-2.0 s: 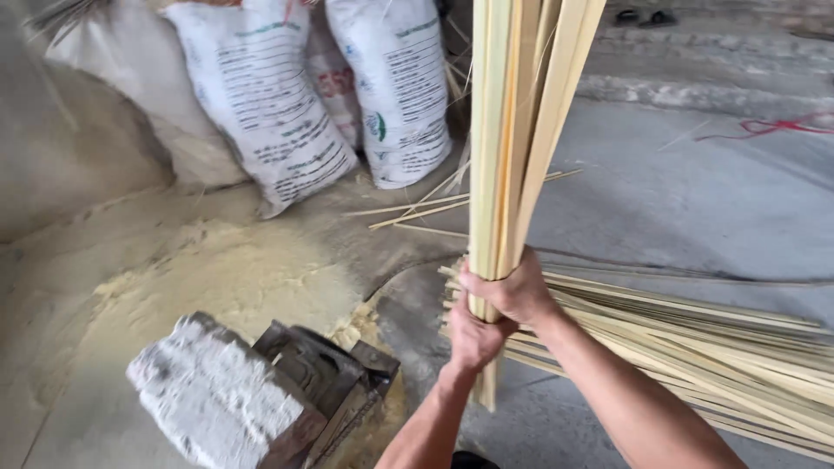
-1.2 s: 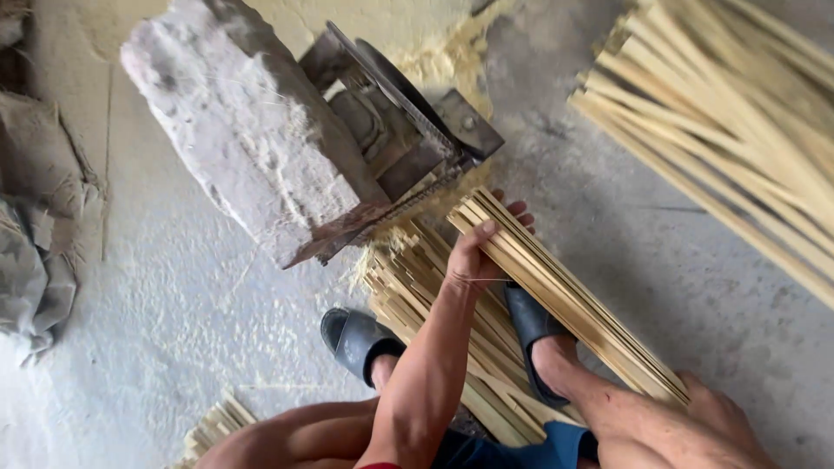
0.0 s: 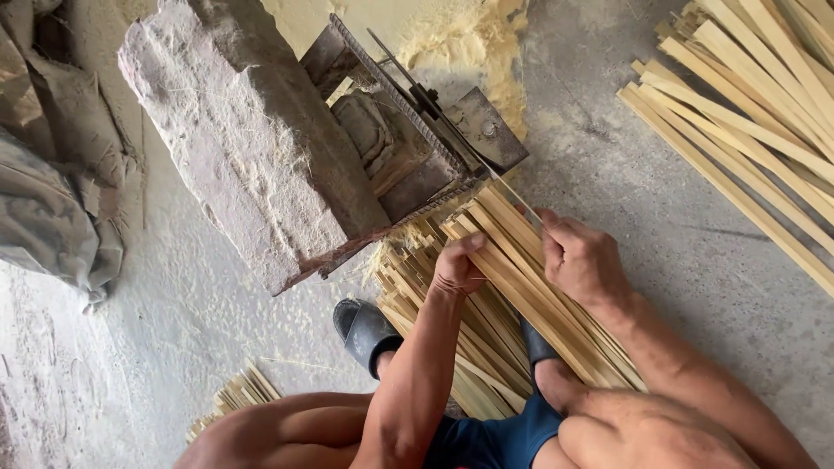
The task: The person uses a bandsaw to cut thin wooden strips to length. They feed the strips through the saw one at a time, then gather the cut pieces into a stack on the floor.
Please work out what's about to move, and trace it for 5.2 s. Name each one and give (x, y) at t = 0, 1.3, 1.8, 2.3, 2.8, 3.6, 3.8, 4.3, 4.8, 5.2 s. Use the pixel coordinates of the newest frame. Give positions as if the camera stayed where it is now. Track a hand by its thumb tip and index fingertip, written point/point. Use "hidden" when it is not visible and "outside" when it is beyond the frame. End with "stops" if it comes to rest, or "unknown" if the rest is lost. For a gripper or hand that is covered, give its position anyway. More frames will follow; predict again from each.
bundle of wooden strips: (547, 297) (540, 290) (544, 297) (526, 305) (541, 292) (541, 294) (540, 295) (544, 294) (533, 299) (543, 290)
thin wooden strip: (534, 215) (692, 262) stops
thin wooden strip: hidden (532, 216) (608, 272) hidden hidden hidden hidden hidden hidden hidden
thin wooden strip: hidden hidden hidden hidden hidden (555, 243) (541, 216) hidden hidden hidden
thin wooden strip: hidden hidden hidden hidden hidden hidden hidden hidden (546, 218) (518, 201)
left hand: (478, 242)/(509, 219) (481, 223)/(503, 210) (491, 219)/(500, 212) (455, 246)/(470, 214) (488, 223)/(498, 217) (488, 221)/(498, 216) (488, 216)/(494, 211) (491, 210)/(499, 206) (466, 234)/(476, 205) (491, 219)/(501, 212)
right hand: (541, 232)/(536, 198) (535, 233)/(534, 197) (571, 270)/(575, 245) (559, 265)/(558, 235) (542, 229)/(537, 214) (560, 257)/(555, 232) (548, 236)/(543, 205) (558, 246)/(558, 227) (551, 236)/(544, 214) (526, 213)/(518, 197)

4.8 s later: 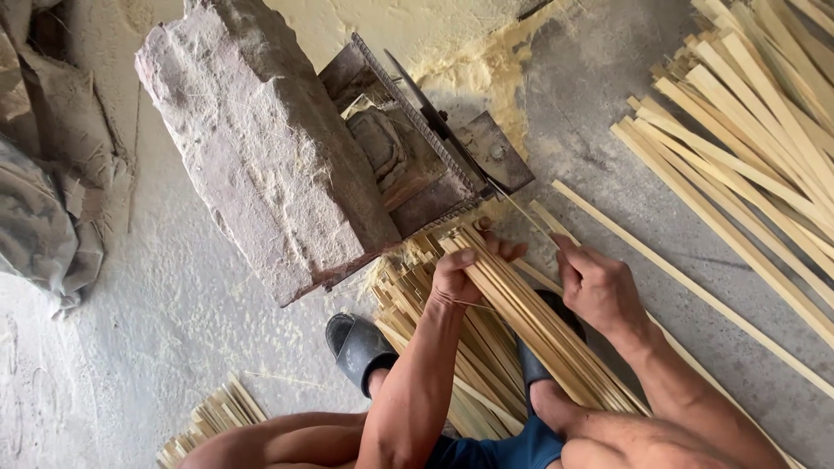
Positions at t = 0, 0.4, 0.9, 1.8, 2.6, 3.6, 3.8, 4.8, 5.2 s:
thin wooden strip: (554, 241) (527, 223) hidden hidden hidden hidden hidden hidden hidden
thin wooden strip: hidden hidden hidden hidden hidden (624, 278) (627, 260) (671, 306) (671, 306)
left hand: (477, 253)/(487, 225) (499, 240)/(507, 232) (496, 236)/(502, 230) (500, 232)/(501, 217) (500, 230)/(501, 221) (497, 241)/(503, 237) (476, 260)/(483, 244) (482, 254)/(495, 210) (496, 239)/(499, 231)
right hand: (558, 258)/(552, 236) (535, 235)/(527, 219) (563, 270)/(563, 256) (548, 257)/(548, 236) (564, 283)/(565, 265) (620, 295)/(624, 263) (627, 272)/(623, 254) (552, 258)/(547, 230) (535, 242)/(533, 222)

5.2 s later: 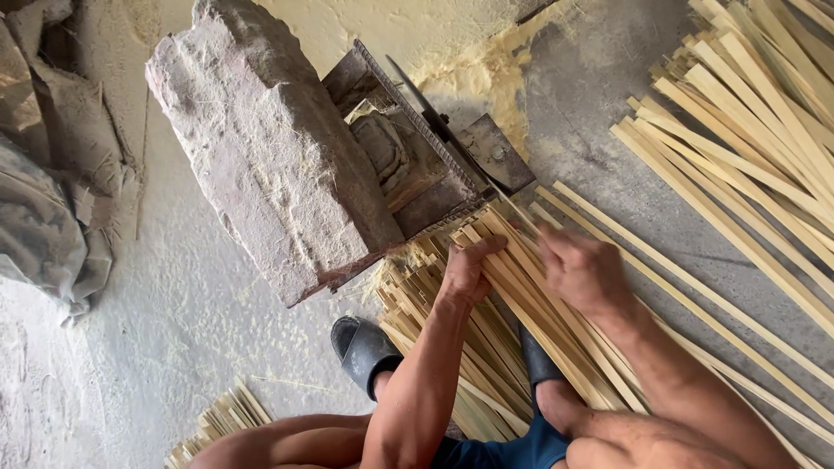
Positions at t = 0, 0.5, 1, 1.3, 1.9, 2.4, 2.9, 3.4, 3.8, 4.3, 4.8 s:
thin wooden strip: hidden (571, 269) (549, 240) hidden hidden hidden hidden hidden hidden hidden hidden
thin wooden strip: hidden hidden hidden (562, 274) (570, 257) (536, 229) hidden hidden hidden hidden hidden
thin wooden strip: hidden hidden hidden hidden hidden hidden (565, 276) (532, 229) hidden hidden hidden
left hand: (501, 238)/(504, 231) (498, 245)/(499, 231) (501, 238)/(505, 232) (506, 230)/(512, 226) (509, 232)/(511, 229) (507, 239)/(509, 230) (512, 233)/(514, 230) (509, 238)/(509, 225) (507, 236)/(507, 226) (500, 238)/(503, 212) (508, 233)/(510, 226)
right hand: (541, 240)/(538, 221) (570, 275)/(570, 259) (546, 248)/(546, 241) (559, 281)/(559, 264) (564, 259)/(561, 237) (539, 243)/(537, 222) (565, 279)/(569, 254) (537, 236)/(535, 222) (571, 286)/(569, 275) (550, 251)/(549, 234) (572, 262)/(571, 245)

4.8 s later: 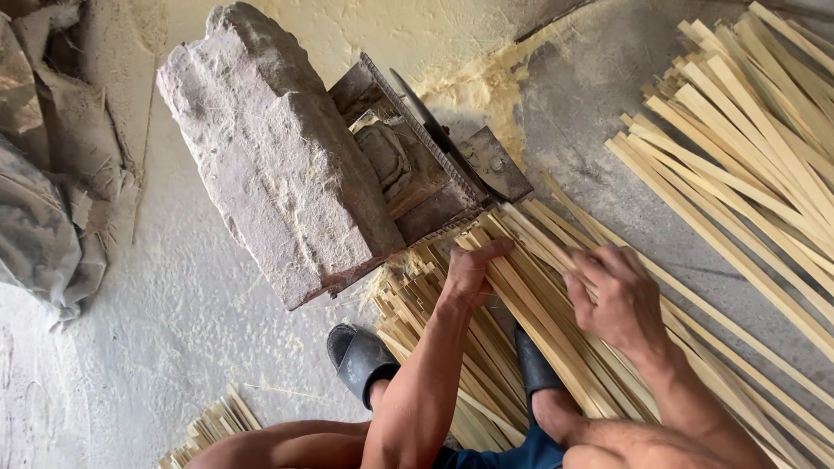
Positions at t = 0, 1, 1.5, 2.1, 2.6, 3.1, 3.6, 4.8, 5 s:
thin wooden strip: (573, 268) (523, 230) hidden hidden hidden hidden hidden hidden hidden
thin wooden strip: hidden hidden hidden hidden hidden hidden hidden (523, 231) (544, 248)
right hand: (569, 271)/(568, 255) (534, 248)/(528, 246) (558, 276)/(556, 259) (561, 267)/(560, 251) (568, 308)/(576, 296) (528, 246)/(525, 229) (556, 298)/(565, 274) (527, 237)/(522, 231) (551, 256)/(546, 246)

